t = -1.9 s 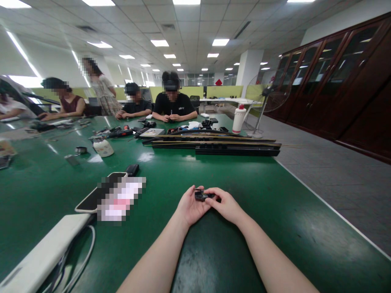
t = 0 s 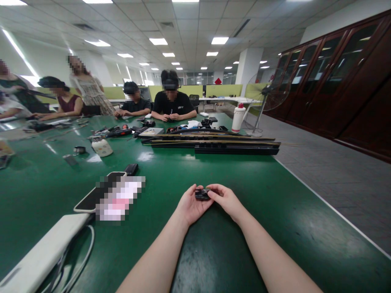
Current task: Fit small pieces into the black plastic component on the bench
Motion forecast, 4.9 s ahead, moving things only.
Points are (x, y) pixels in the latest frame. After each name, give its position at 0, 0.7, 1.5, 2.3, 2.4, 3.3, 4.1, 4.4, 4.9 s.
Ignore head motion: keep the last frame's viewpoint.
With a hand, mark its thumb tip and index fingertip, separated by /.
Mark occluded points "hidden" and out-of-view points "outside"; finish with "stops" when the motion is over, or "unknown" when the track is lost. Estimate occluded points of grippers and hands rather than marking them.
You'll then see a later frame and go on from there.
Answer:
small metal clip: (207, 190) (212, 185) (220, 180) (226, 177) (225, 177) hidden (208, 188) stops
right hand: (207, 193)/(207, 188) (215, 186)/(214, 183) (223, 181)/(223, 178) (227, 180)/(228, 177) (227, 180)/(227, 178) (205, 199)/(201, 191) (210, 198)/(206, 186) (209, 195)/(209, 184) (209, 194)/(208, 185)

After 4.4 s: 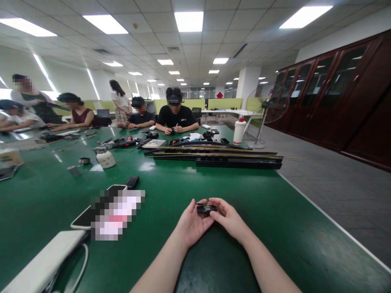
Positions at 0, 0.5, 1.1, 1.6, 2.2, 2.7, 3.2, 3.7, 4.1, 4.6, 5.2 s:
right hand: (209, 213)/(209, 201) (209, 213)/(208, 202) (210, 211)/(208, 203) (210, 210)/(207, 205) (210, 211)/(209, 206) (212, 205)/(208, 205) (214, 202)/(209, 204) (207, 214)/(206, 207) (209, 218)/(205, 211) (209, 219)/(205, 212) (212, 206)/(212, 202)

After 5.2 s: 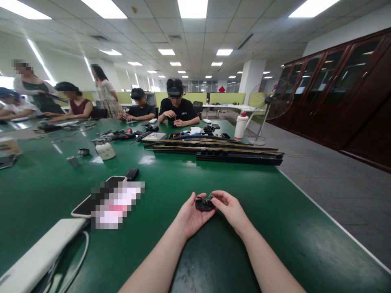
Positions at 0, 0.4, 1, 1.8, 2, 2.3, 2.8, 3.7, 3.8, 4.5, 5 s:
small metal clip: (210, 196) (216, 192) (222, 190) (225, 186) (225, 186) (224, 187) (216, 190) hidden hidden (208, 203) (207, 202)
left hand: (196, 193)/(204, 196) (195, 193)/(205, 196) (195, 193)/(205, 196) (195, 193)/(205, 196) (195, 193)/(205, 196) (195, 193)/(205, 196) (196, 193)/(205, 196) (196, 193)/(204, 197) (196, 193)/(205, 197) (194, 198)/(195, 191) (196, 210)/(200, 195)
right hand: (211, 199)/(212, 195) (218, 193)/(218, 189) (225, 190)/(224, 186) (227, 188)/(226, 186) (227, 188)/(226, 187) (226, 188)/(226, 186) (218, 192)/(217, 188) (210, 212)/(204, 205) (210, 212)/(204, 202) (212, 210)/(208, 197) (212, 211)/(209, 196)

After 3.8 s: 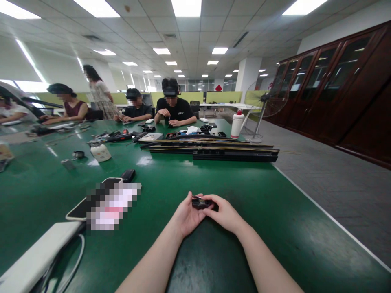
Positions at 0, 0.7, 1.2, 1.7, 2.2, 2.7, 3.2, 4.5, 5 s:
left hand: (193, 192)/(201, 195) (191, 197)/(192, 190) (193, 209)/(197, 194) (199, 205)/(198, 197) (199, 207)/(198, 199) (198, 208)/(199, 201) stops

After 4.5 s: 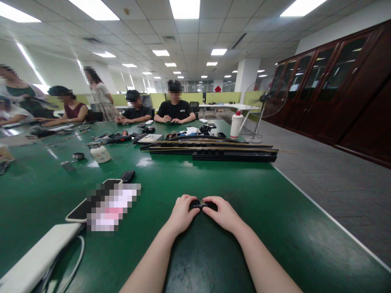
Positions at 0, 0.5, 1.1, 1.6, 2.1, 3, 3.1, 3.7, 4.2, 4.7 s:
small metal clip: (203, 203) (203, 203) (204, 201) (207, 196) (212, 191) (219, 186) (219, 185) stops
right hand: (204, 209)/(202, 201) (206, 210)/(203, 205) (206, 205)/(204, 201) (208, 199)/(208, 194) (213, 192)/(213, 189) (220, 188)/(219, 185) (221, 187)/(220, 185) (222, 187)/(222, 184) stops

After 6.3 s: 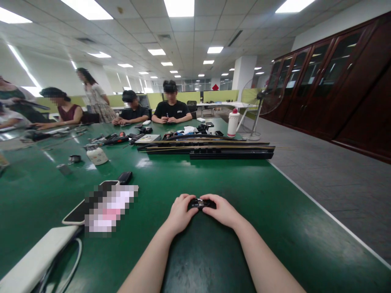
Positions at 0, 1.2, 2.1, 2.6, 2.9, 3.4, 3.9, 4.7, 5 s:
right hand: (204, 210)/(199, 200) (205, 206)/(200, 198) (204, 205)/(199, 199) (205, 204)/(200, 198) (205, 205)/(200, 197) (205, 206)/(201, 196) (208, 204)/(204, 195) (210, 201)/(205, 195) (208, 200)/(204, 194)

